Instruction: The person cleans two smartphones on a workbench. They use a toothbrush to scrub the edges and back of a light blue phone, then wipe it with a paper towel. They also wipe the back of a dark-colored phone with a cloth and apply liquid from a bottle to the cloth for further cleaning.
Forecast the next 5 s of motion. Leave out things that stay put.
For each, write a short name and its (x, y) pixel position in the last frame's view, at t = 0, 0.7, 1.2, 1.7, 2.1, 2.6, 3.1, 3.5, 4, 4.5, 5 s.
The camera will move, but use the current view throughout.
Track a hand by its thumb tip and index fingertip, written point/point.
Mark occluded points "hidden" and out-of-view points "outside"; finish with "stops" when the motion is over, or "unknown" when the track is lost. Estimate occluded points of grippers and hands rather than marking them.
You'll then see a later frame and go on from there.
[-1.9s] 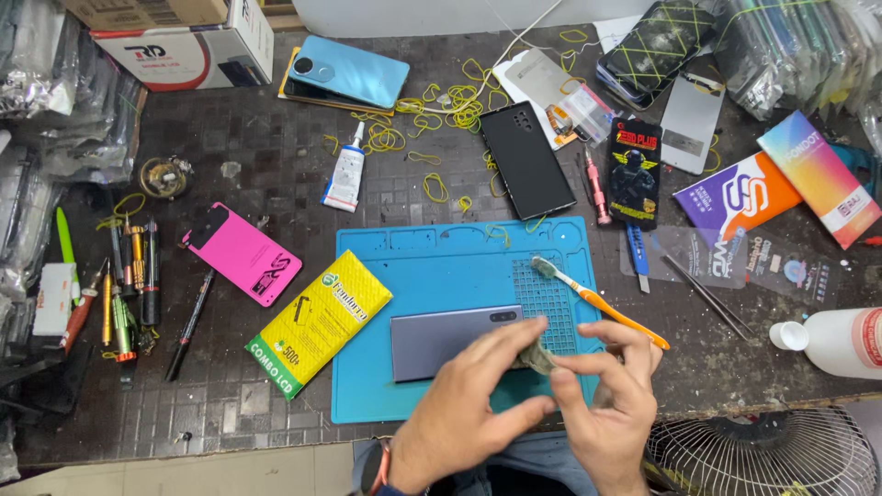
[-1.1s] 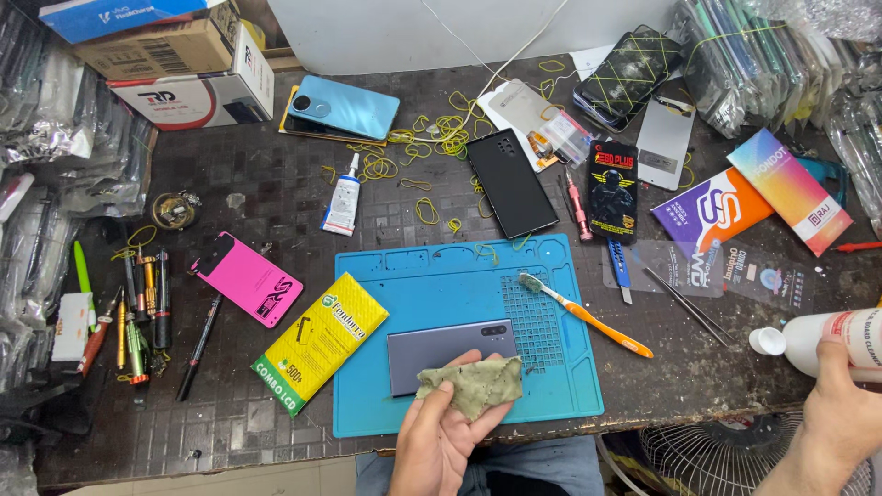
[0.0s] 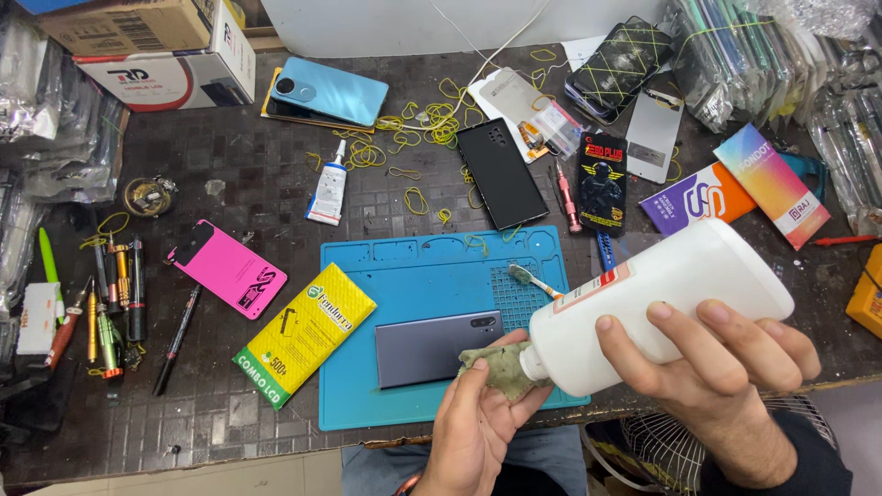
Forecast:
green cleaning cloth: (502, 369) (498, 364) (496, 363) (497, 364) (497, 364) (509, 353) (510, 366) (474, 383) (487, 384) (562, 379) (550, 356)
white plastic bottle with red label: (661, 307) (666, 293) (666, 287) (649, 282) (657, 272) (848, 312) (855, 317) (801, 317) stops
left hand: (479, 359)/(524, 335) (472, 354)/(517, 330) (469, 355)/(513, 329) (469, 353)/(515, 328) (468, 353)/(513, 327) (477, 351)/(511, 326) (491, 359)/(512, 330) (464, 372)/(474, 338) (479, 380)/(468, 331) (459, 383)/(430, 317) (449, 382)/(427, 315)
right hand: (614, 330)/(603, 332) (617, 331)/(606, 328) (622, 320)/(601, 323) (593, 314)/(580, 311) (608, 297)/(613, 289) (800, 310)/(865, 289) (806, 334)/(881, 343) (515, 394)/(514, 373) (523, 398)/(512, 400) (576, 362)/(566, 372) (550, 348)/(548, 343)

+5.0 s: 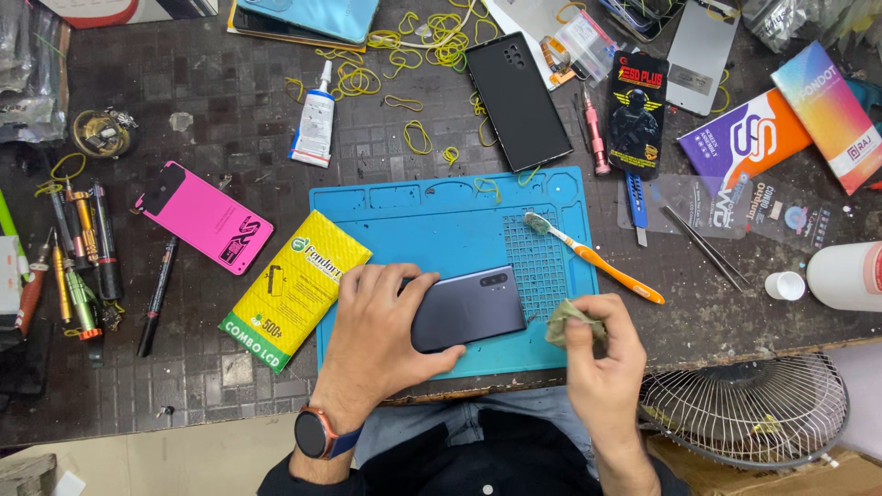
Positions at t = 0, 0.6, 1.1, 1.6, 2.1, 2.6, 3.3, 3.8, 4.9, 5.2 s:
green cleaning cloth: (569, 322) (503, 295) (520, 283) (576, 291) (536, 276) (491, 301) (513, 310) (530, 293) (515, 288) (559, 301)
left hand: (458, 351)/(433, 280) (472, 358)/(448, 286) stops
right hand: (569, 314)/(567, 308) (504, 309)/(504, 286) (515, 298)/(513, 277) (568, 288)/(571, 274) (542, 288)/(528, 268) (497, 319)/(488, 300) (520, 322)/(511, 303) (524, 310)/(508, 289) (512, 303)/(503, 286) (557, 303)/(551, 289)

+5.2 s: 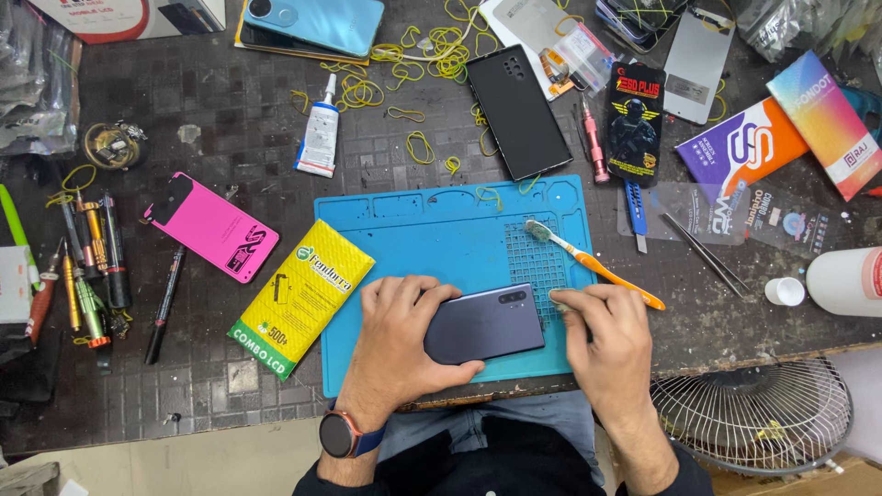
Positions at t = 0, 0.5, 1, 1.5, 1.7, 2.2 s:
green cleaning cloth: (564, 306) (579, 307) (552, 293) (532, 300) (574, 300) (503, 335)
right hand: (561, 308)/(556, 294) (567, 305)/(569, 290) (549, 300)/(544, 281) (536, 313)/(529, 290) (565, 300)/(564, 278) (503, 353)/(490, 336)

